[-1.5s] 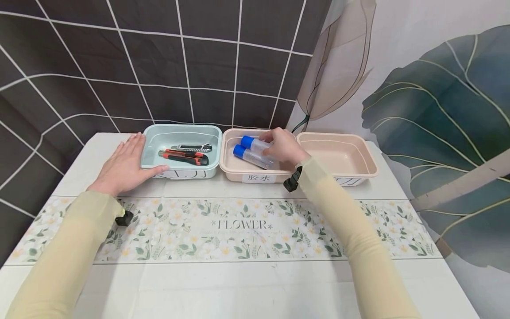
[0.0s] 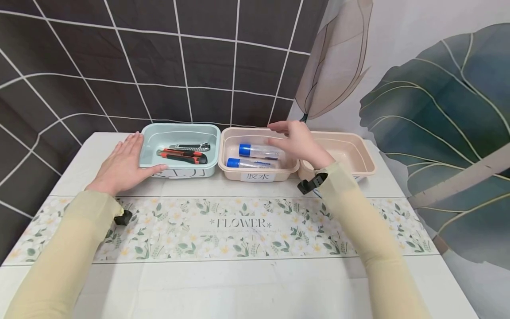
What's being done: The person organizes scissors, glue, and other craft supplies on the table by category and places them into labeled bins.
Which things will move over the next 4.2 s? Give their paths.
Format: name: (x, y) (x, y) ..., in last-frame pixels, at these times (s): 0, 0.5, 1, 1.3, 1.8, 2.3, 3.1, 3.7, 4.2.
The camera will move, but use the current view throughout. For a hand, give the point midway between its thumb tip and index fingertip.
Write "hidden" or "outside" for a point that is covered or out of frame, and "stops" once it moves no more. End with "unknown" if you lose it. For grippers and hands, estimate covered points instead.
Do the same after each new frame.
right hand: (270, 133) (291, 136) (310, 146) (321, 156) (334, 173) (342, 190) (349, 203) (348, 210) (347, 212)

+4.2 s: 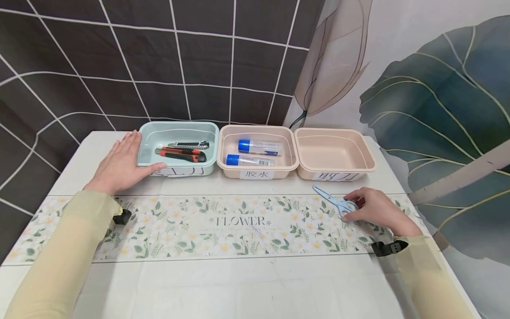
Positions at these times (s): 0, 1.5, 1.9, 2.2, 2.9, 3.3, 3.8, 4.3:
light blue scissors: (336, 201) (330, 197) (330, 189) (331, 184) (334, 153) (333, 144) (326, 160) (326, 160)
right hand: (347, 210) (342, 204) (343, 197) (342, 192) (348, 161) (345, 151) (341, 146) unknown

